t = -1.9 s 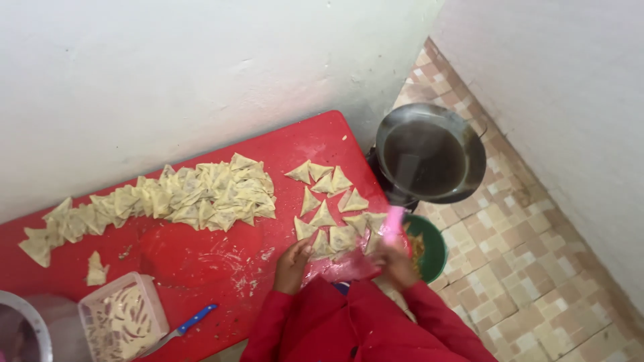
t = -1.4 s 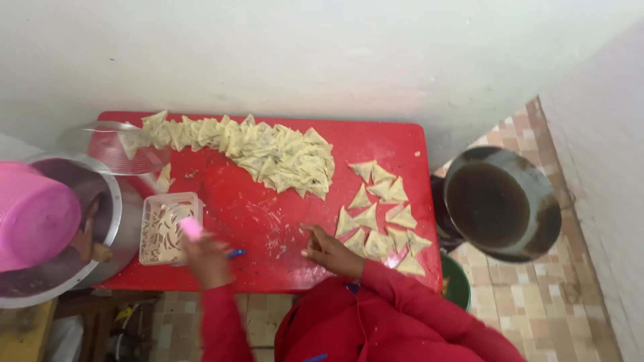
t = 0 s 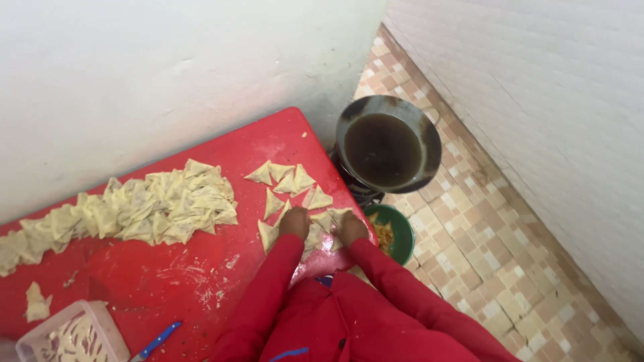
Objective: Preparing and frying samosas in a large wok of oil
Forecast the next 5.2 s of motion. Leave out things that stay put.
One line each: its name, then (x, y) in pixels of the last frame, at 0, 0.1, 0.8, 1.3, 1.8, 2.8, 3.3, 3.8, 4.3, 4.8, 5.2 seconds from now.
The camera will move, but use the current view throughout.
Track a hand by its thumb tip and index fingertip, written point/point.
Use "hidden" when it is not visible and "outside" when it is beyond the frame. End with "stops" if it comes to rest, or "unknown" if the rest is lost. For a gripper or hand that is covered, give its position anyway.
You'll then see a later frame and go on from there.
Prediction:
triangular samosa: (340, 214) (339, 214) (386, 183) (414, 123) stops
triangular samosa: (323, 220) (323, 220) (320, 214) (342, 218) (385, 181) (404, 118) stops
triangular samosa: (267, 234) (267, 234) (267, 234) (267, 234) (270, 231) (393, 172) (469, 132) stops
triangular samosa: (290, 248) (290, 248) (290, 248) (290, 248) (290, 248) (290, 248) (291, 235) (357, 226) (413, 169) (437, 151) (437, 151)
triangular samosa: (305, 251) (305, 251) (305, 251) (305, 251) (305, 251) (305, 251) (305, 251) (305, 251) (305, 251) (309, 224) (334, 242)
left hand: (309, 219)/(307, 214) (313, 217)/(307, 214) (321, 211)/(318, 206) (319, 222)/(319, 218) (273, 229)/(260, 230) (291, 242)/(276, 236) (286, 237)/(277, 237) (329, 229)/(331, 225) (305, 244)/(293, 238) (306, 236)/(299, 236) (317, 236)/(316, 235)
right hand: (331, 228)/(347, 213) (335, 224)/(344, 219) (384, 190)/(386, 185) (343, 223)/(344, 222) (390, 179)/(391, 183) (376, 182)/(382, 183) (384, 194)/(380, 194) (342, 233)/(341, 231) (391, 174)/(395, 181) (340, 228)/(337, 218) (327, 243)/(325, 237)

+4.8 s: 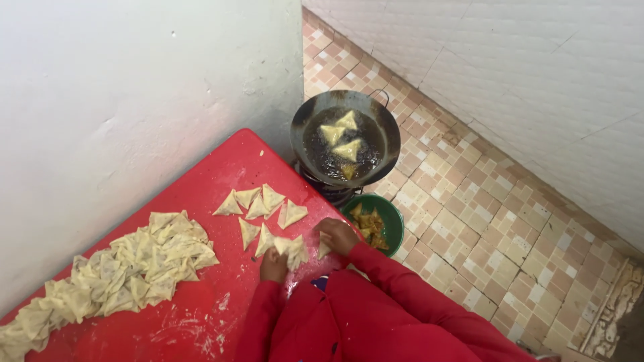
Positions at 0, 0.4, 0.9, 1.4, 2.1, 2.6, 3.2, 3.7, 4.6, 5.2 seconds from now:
triangular samosa: (283, 245) (301, 262) (336, 179) (334, 173) (334, 173) (334, 173) (334, 173) hidden hidden hidden
triangular samosa: (265, 240) (265, 240) (265, 240) (268, 239) (320, 200) (352, 180) (351, 163) hidden hidden hidden
triangular samosa: (298, 250) (298, 250) (298, 250) (298, 250) (298, 250) (298, 248) (302, 246) (346, 172) (345, 164) hidden
left hand: (289, 253)/(283, 255) (299, 251)/(299, 250) (260, 245)/(249, 244) (272, 243)/(267, 245) (291, 247)/(281, 240) (301, 251)/(294, 250) (299, 244)/(298, 241) (281, 254)/(279, 253) (296, 255)/(293, 250) (309, 260)/(308, 250)
right hand: (318, 237)/(312, 228) (307, 257)/(304, 251) (348, 177)/(349, 177) (328, 217)/(327, 214) (333, 199)/(334, 197) (353, 186)/(354, 188) (311, 248)/(309, 245) (353, 174)/(354, 172) (331, 246)/(329, 241) (328, 237)/(331, 233)

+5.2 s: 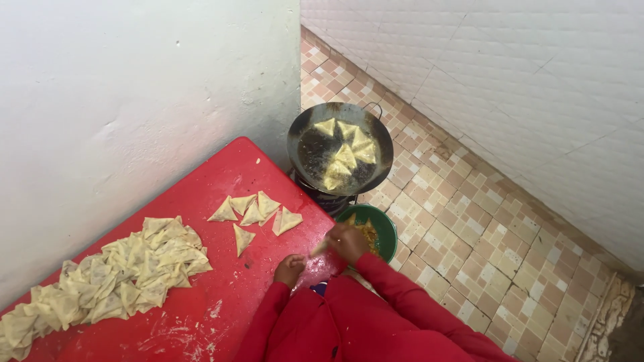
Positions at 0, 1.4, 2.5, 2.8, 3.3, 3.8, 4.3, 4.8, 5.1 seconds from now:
triangular samosa: (322, 245) (346, 180) hidden hidden hidden hidden hidden hidden hidden
triangular samosa: (286, 220) (313, 243) (340, 180) hidden hidden hidden hidden hidden hidden
triangular samosa: (241, 238) (241, 238) (244, 232) (295, 241) (340, 191) (358, 181) hidden hidden hidden
triangular samosa: (223, 211) (223, 211) (223, 211) (223, 211) (223, 211) (223, 211) (226, 213) (305, 245) (329, 195)
left hand: (306, 266)/(305, 257) (308, 245)/(303, 235) (255, 233)/(244, 238) (293, 247)/(288, 248) (279, 252)/(282, 251) (244, 226)/(245, 229) (229, 213)/(219, 217) (303, 243)/(300, 243) (284, 246)/(289, 247)
right hand: (325, 242)/(328, 239) (323, 246)/(318, 241) (301, 240)/(299, 237) (304, 244)/(300, 238) (354, 187)/(351, 192) (361, 193)/(362, 190) (357, 244)/(356, 241) (313, 243)/(308, 243) (342, 194)/(338, 191)

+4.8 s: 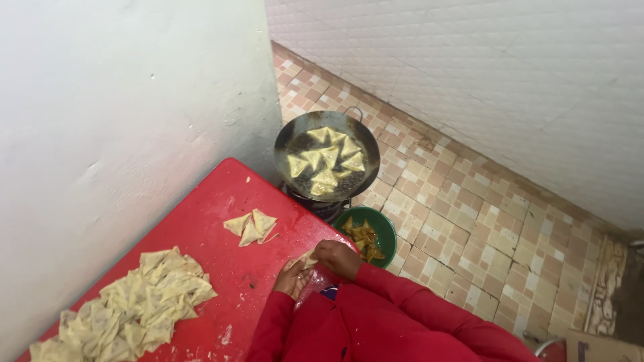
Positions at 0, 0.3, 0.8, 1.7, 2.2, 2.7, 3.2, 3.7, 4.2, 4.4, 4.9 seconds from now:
triangular samosa: (307, 259) (323, 207) (342, 191) hidden hidden hidden hidden hidden hidden hidden hidden
triangular samosa: (250, 232) (250, 232) (250, 232) (311, 255) (321, 205) (333, 191) hidden hidden hidden hidden hidden
triangular samosa: (264, 223) (264, 223) (264, 223) (264, 223) (264, 223) (264, 223) (266, 224) (318, 260) (313, 192) (313, 192) hidden
left hand: (305, 258)/(302, 258) (287, 264)/(292, 264) (254, 262)/(252, 259) (307, 256)/(308, 251) (284, 265)/(289, 263) (255, 246)/(257, 248) (272, 228)/(263, 230) (316, 262)/(313, 255) (271, 275)/(275, 272) (261, 273)/(263, 274) (245, 225)/(237, 218)
right hand: (315, 256)/(310, 257) (336, 204)/(332, 202) (343, 209)/(344, 211) (318, 260)/(313, 254) (324, 204)/(329, 210) (331, 214)/(332, 212) (356, 258)/(353, 255) (327, 264)/(323, 259) (327, 191)/(330, 197) (321, 192)/(325, 194) (347, 261)/(343, 258)

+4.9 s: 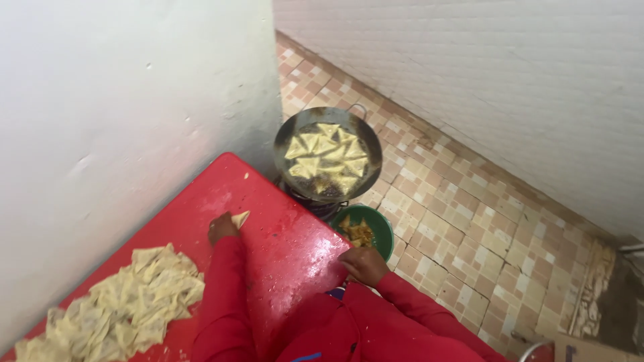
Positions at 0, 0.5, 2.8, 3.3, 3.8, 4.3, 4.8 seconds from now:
wire skimmer with pink handle: hidden hidden hidden hidden (169, 358) (327, 191) (343, 174)
triangular samosa: (238, 218) (283, 248) hidden hidden hidden hidden hidden
left hand: (236, 222)/(229, 215) (279, 248)/(277, 245) unknown
right hand: (340, 263)/(336, 260) (326, 268)/(317, 252) (235, 352)/(230, 349) outside/(225, 359) outside (327, 231)/(328, 211) (355, 209)/(351, 197)

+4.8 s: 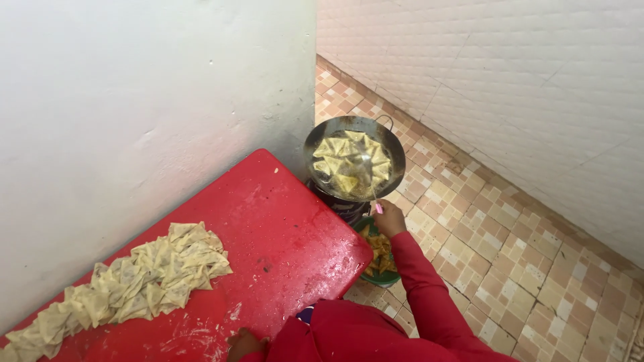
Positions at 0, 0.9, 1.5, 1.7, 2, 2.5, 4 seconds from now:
wire skimmer with pink handle: (368, 178) (380, 169) (345, 171) (364, 162) (376, 157) (366, 152) (379, 153)
left hand: (268, 336)/(239, 331) (266, 344)/(237, 327) (264, 343)/(238, 327) (269, 345)/(239, 328) (267, 346)/(240, 328) (271, 341)/(239, 324) (274, 312)/(263, 306)
right hand: (376, 212)/(374, 201) (381, 209)/(383, 203) (362, 202)/(360, 195) (379, 192)/(379, 186) (384, 191)/(383, 186) (379, 189)/(380, 180) (386, 199)/(385, 182)

